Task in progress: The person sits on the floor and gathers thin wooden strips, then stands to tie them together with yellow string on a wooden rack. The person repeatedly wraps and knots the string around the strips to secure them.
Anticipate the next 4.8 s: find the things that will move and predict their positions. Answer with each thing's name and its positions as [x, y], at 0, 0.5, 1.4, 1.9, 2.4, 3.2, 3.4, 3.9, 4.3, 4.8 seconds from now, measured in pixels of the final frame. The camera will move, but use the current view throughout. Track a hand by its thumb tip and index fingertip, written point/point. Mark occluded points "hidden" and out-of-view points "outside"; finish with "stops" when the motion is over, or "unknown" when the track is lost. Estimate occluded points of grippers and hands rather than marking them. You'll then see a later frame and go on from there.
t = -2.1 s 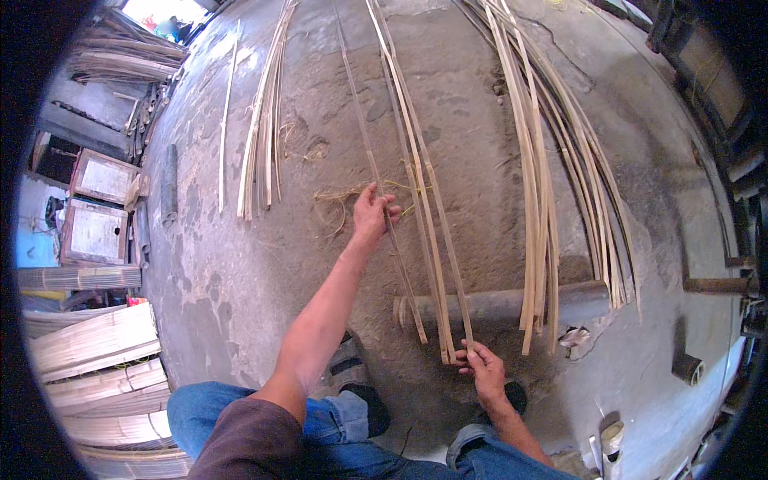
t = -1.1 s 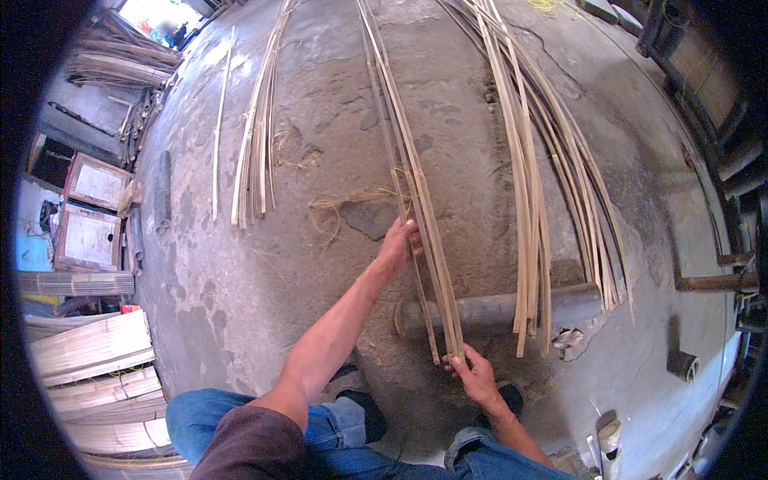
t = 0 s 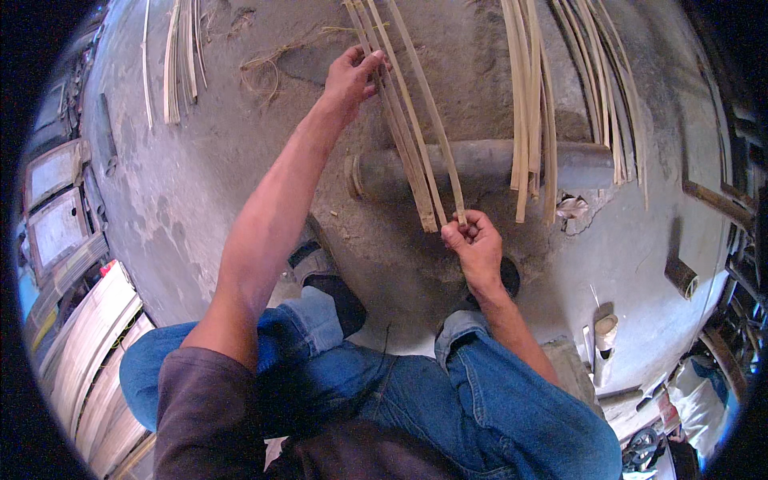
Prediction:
small bunch of bamboo strips: [394, 66] [395, 74] [392, 71] [380, 71] [389, 67] [372, 45] [375, 32] [369, 19] [332, 15] [237, 50]
left hand: [381, 55]/[381, 55] [384, 54]/[381, 53] [378, 50]/[371, 52] [329, 38]/[339, 45] [383, 76]/[381, 77] [376, 89]/[373, 89] [381, 82]/[384, 82] [386, 80]/[396, 86] [351, 58]/[369, 69] [244, 82]/[251, 92]
right hand: [448, 227]/[457, 216] [451, 225]/[462, 210] [446, 234]/[449, 225] [429, 231]/[431, 225] [444, 223]/[442, 218] [445, 228]/[437, 220] [445, 221]/[438, 211] [434, 223]/[434, 227] [406, 236]/[409, 218] [406, 253]/[402, 233]

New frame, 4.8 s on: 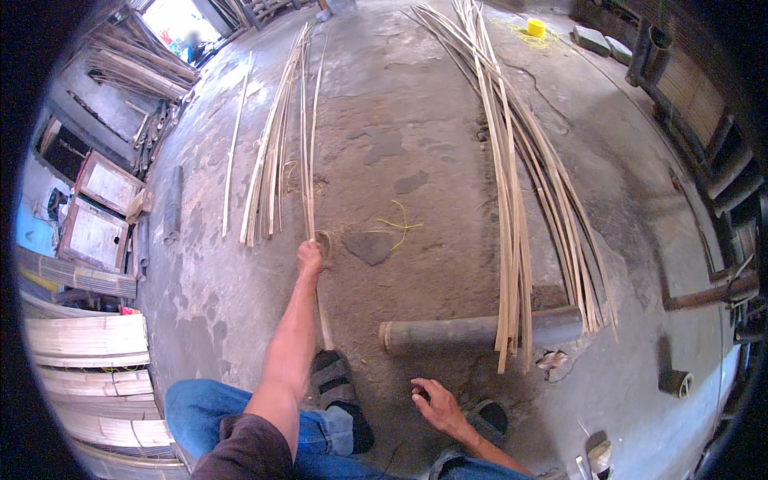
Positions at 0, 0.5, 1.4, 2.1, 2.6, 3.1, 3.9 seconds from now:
small bunch of bamboo strips: [308, 204] [290, 202] [297, 178] stops
thick dark bamboo tube: [480, 332] [480, 332] [485, 340] [405, 220] [338, 227] [338, 208] [338, 208]
single long bamboo strip: hidden hidden [513, 241] [576, 194] [615, 161] [588, 214] outside
left hand: [312, 237]/[315, 246] [294, 255]/[289, 256] [454, 371]/[476, 333] [415, 250]/[391, 232] [358, 250]/[320, 239] [335, 326]/[340, 312] [280, 174]/[286, 188]
right hand: [415, 396]/[414, 382] [423, 397]/[422, 387] [542, 363]/[537, 361] [630, 218]/[633, 214] [636, 272]/[641, 264] unknown

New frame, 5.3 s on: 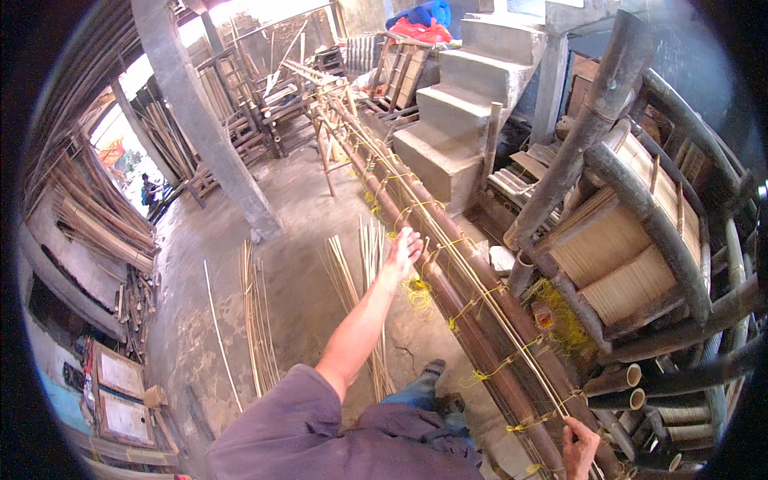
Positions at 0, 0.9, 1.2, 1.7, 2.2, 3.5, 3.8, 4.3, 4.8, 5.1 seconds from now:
large bundle of bamboo strips: [372, 312] [372, 312] [372, 312] [372, 312] [372, 312] [388, 372] [382, 377] [371, 395] [352, 412] [352, 412]
single long bamboo strip: [446, 246] [493, 366] [452, 299] stops
left hand: [404, 233]/[410, 233] [382, 333]/[383, 333] [403, 323]/[404, 326] [410, 316]/[413, 319] [386, 324]/[390, 328] [385, 372]/[384, 370] [385, 373]/[393, 371] [374, 383]/[383, 378] [360, 395]/[373, 392] [374, 379]/[374, 379]
right hand: [568, 427]/[570, 415] [574, 454]/[574, 456] [541, 469]/[548, 470] [393, 390]/[397, 392] [327, 363]/[326, 368] [390, 358]/[382, 366] [389, 361]/[384, 367] [378, 373]/[374, 377] [356, 386]/[351, 396] [304, 388]/[304, 386]

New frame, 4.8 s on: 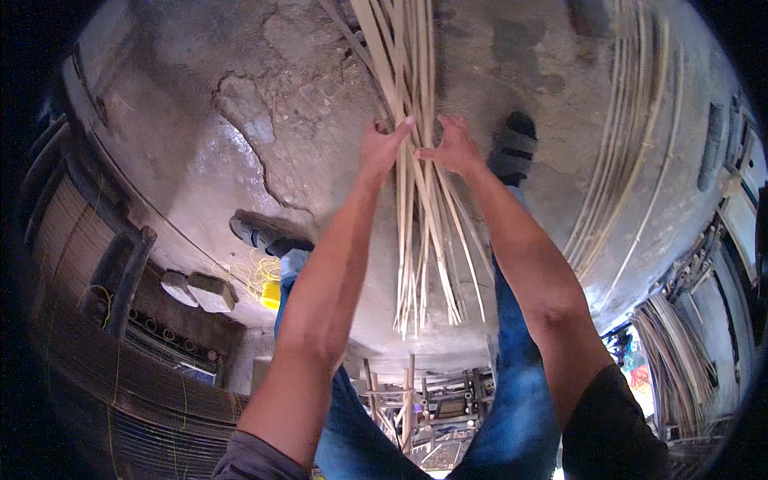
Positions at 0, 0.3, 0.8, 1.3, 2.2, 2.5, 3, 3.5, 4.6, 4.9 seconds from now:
single long bamboo strip: [183, 389] [183, 389] [183, 389] [183, 389] [183, 389] [77, 298] [81, 410] hidden hidden hidden
left hand: [410, 121]/[378, 119] [284, 306]/[295, 287] unknown
right hand: [419, 147]/[439, 116] [580, 261]/[572, 253] unknown

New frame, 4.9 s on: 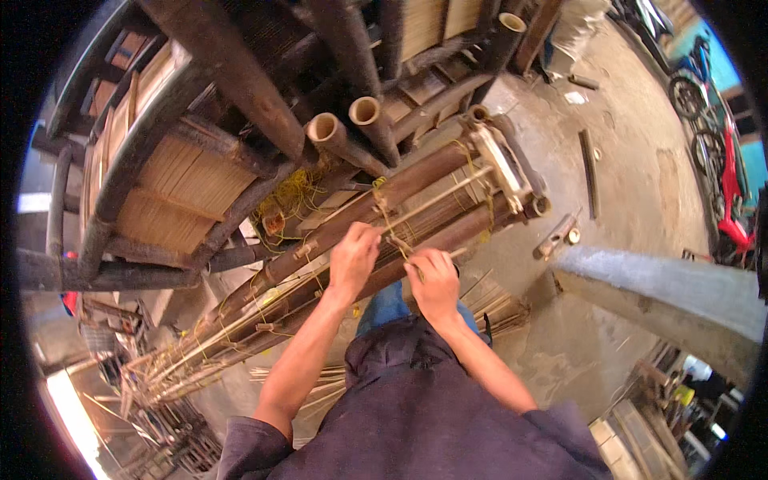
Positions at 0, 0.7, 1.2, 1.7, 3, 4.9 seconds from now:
single long bamboo strip: [330, 262] [319, 292] stops
yellow string hank: [382, 259] [291, 219] [319, 213] [391, 161] [373, 184] [373, 184]
yellow string hank: [379, 184] [379, 184] [391, 298] [477, 284] hidden [398, 266]
yellow string hank: [485, 236] hidden hidden hidden [426, 131] hidden
yellow string hank: [354, 312] [354, 312] hidden hidden hidden [361, 327]
left hand: [377, 241]/[380, 233] [404, 236]/[400, 231] [387, 234]/[388, 228] [397, 173]/[395, 176] [474, 191]/[470, 189] [327, 284]/[325, 278]
right hand: [407, 267]/[414, 263] [338, 172]/[352, 168] [394, 307]/[403, 306] [475, 282]/[463, 289] [434, 122]/[442, 123] [341, 328]/[343, 326]

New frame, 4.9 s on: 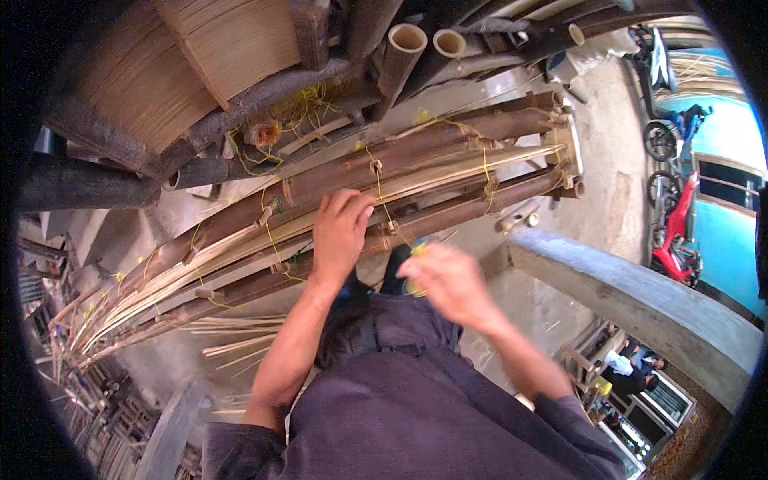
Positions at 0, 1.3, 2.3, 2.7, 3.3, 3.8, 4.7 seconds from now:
yellow string hank: [416, 270] [342, 123] [305, 148] hidden hidden hidden hidden
yellow string hank: [359, 146] [393, 266] [390, 262] [390, 262] [390, 262] hidden hidden
yellow string hank: hidden hidden [209, 237] [290, 153] hidden hidden hidden
yellow string hank: hidden hidden [270, 374] [285, 288] [220, 307] stops
yellow string hank: hidden hidden hidden hidden hidden [137, 277] [205, 172]
left hand: [369, 213]/[367, 204] [302, 118]/[300, 118] [269, 244]/[266, 238] [267, 136]/[268, 161] [201, 270]/[202, 262] [210, 268]/[203, 262] [185, 193]/[191, 194]
right hand: [397, 270]/[395, 268] [360, 326]/[338, 286] [255, 295]/[253, 290] [290, 310]/[282, 304] [249, 322]/[254, 314] [146, 248]/[148, 223] [244, 340]/[220, 323]

